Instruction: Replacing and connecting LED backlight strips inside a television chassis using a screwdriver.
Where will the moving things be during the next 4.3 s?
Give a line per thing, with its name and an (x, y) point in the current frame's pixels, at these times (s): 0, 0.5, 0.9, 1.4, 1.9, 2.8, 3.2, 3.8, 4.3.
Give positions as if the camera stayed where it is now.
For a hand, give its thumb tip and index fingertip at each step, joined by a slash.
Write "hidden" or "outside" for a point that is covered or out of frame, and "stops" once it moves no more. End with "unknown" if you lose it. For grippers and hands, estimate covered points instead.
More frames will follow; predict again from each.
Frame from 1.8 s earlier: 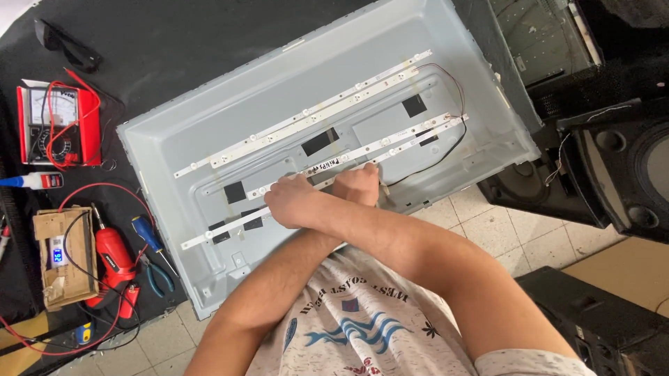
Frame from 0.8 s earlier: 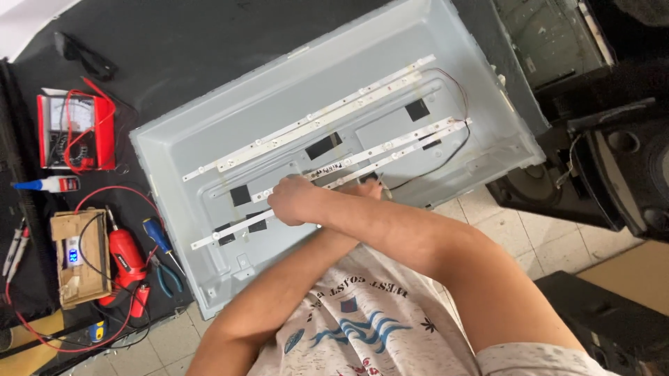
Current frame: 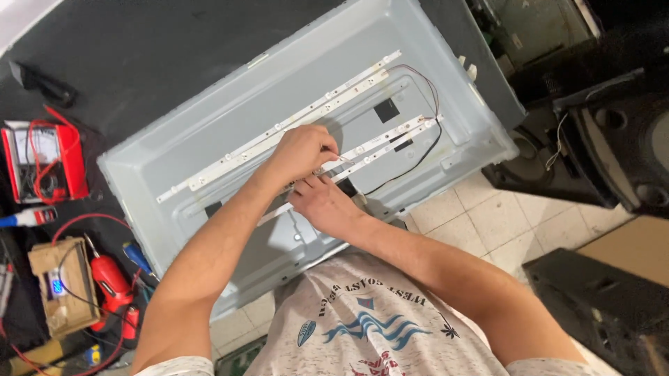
small thin metal screwdriver: (337, 156) (346, 158) (350, 160) hidden hidden (375, 144) (389, 138) (397, 134) hidden
left hand: (334, 157)/(332, 157) (346, 157)/(341, 157) (344, 159)/(341, 160) (357, 164)/(353, 163) (359, 163)/(354, 162) (366, 144)/(362, 145) (383, 135)/(379, 139) (393, 136)/(390, 138) (395, 138)/(394, 135)
right hand: (295, 206)/(303, 200) (290, 204)/(297, 202) (288, 199)/(289, 195) (291, 198)/(297, 198) (296, 202)/(303, 204) (290, 203)/(296, 207) (285, 203)/(300, 211) (294, 196)/(302, 207) (300, 193)/(305, 197)

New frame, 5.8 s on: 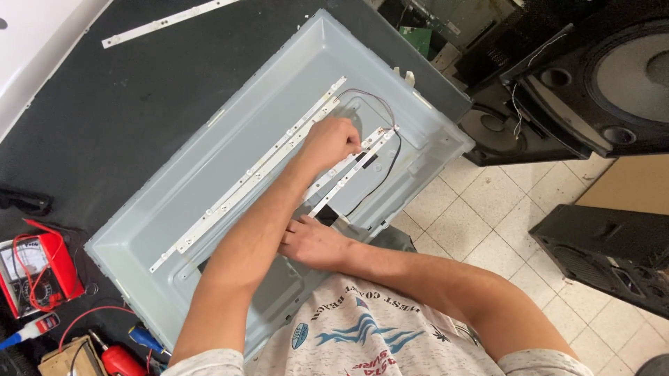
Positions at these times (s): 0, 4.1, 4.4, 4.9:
small thin metal screwdriver: (361, 148) (340, 142) (353, 139) (377, 135)
left hand: (356, 148)/(355, 151) (333, 143)/(331, 141) (355, 149)/(355, 144) (364, 147)/(362, 151)

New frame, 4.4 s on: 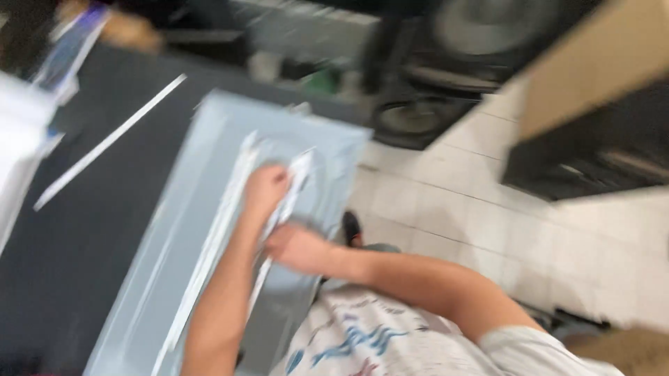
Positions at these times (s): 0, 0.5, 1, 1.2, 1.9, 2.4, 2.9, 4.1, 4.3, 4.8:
long narrow white LED strip: (271, 254) (282, 262) (277, 260) (280, 260) (274, 253) (283, 258) (285, 264) (130, 190) (142, 194) (141, 202)
small thin metal screwdriver: (284, 174) (298, 160) (293, 173) (293, 172) (291, 171) (296, 165) (294, 168) hidden hidden outside
left hand: (288, 180)/(287, 176) (292, 175)/(294, 179) (294, 177)/(291, 180) (299, 173)/(299, 178) (289, 173)/(287, 176) (293, 172)/(291, 176) (289, 171)/(289, 176) outside outside outside
right hand: (266, 256)/(272, 260) (274, 251)/(280, 255) (276, 252)/(280, 256) (281, 253)/(284, 256) (271, 256)/(273, 257) (286, 259)/(289, 261) (285, 258)/(289, 259) (129, 186)/(129, 190) (138, 187)/(138, 192) (178, 283)/(165, 286)

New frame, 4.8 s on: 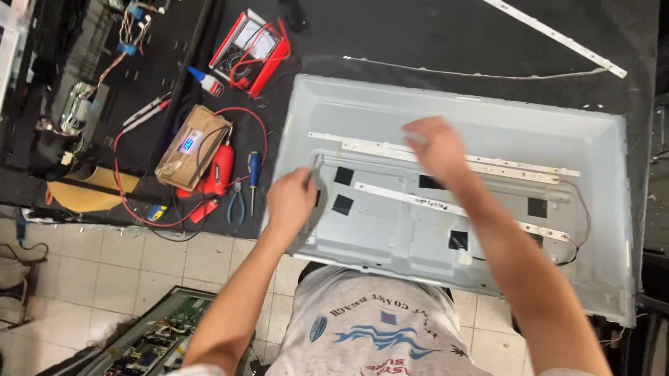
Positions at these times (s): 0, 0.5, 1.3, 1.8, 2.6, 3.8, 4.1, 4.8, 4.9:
small thin metal screwdriver: (313, 170) (316, 150) (316, 149) (312, 147) (315, 146) (457, 154) (457, 154) (579, 184) (587, 181)
left hand: (312, 181)/(309, 173) (311, 162)/(312, 159) (313, 160)/(312, 156) (308, 162)/(308, 162) (313, 154)/(314, 151) (447, 160)/(444, 159) (448, 160)/(443, 159) (574, 195)/(568, 194) (578, 194)/(571, 197)
right hand: (411, 139)/(407, 127) (343, 162)/(345, 155) (347, 156)/(350, 142) (320, 148)/(321, 126) (321, 150)/(322, 127) (537, 185)/(539, 172) (538, 185)/(543, 178) (597, 178)/(593, 173) (597, 179)/(593, 175)

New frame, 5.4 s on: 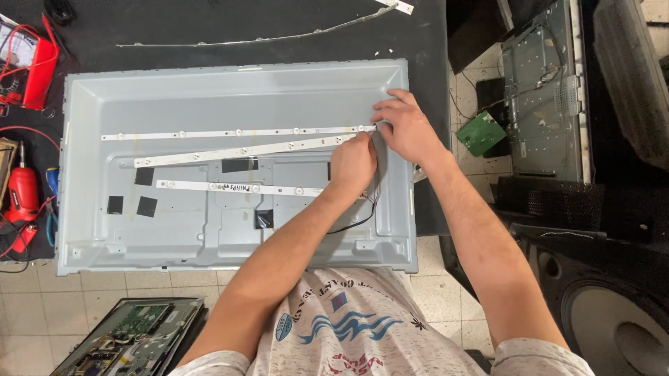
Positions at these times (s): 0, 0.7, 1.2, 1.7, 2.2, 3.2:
small thin metal screwdriver: (374, 129) (373, 126) (367, 127) (359, 135) (368, 126) (351, 128)
left hand: (368, 144)/(366, 149) (363, 146)/(361, 143) (355, 148)/(353, 146) (350, 156)/(350, 152) (355, 137)/(356, 140) (330, 150)/(337, 142)
right hand: (386, 126)/(376, 124) (376, 130)/(376, 125) (377, 130)/(375, 124) (373, 132)/(373, 126) stops

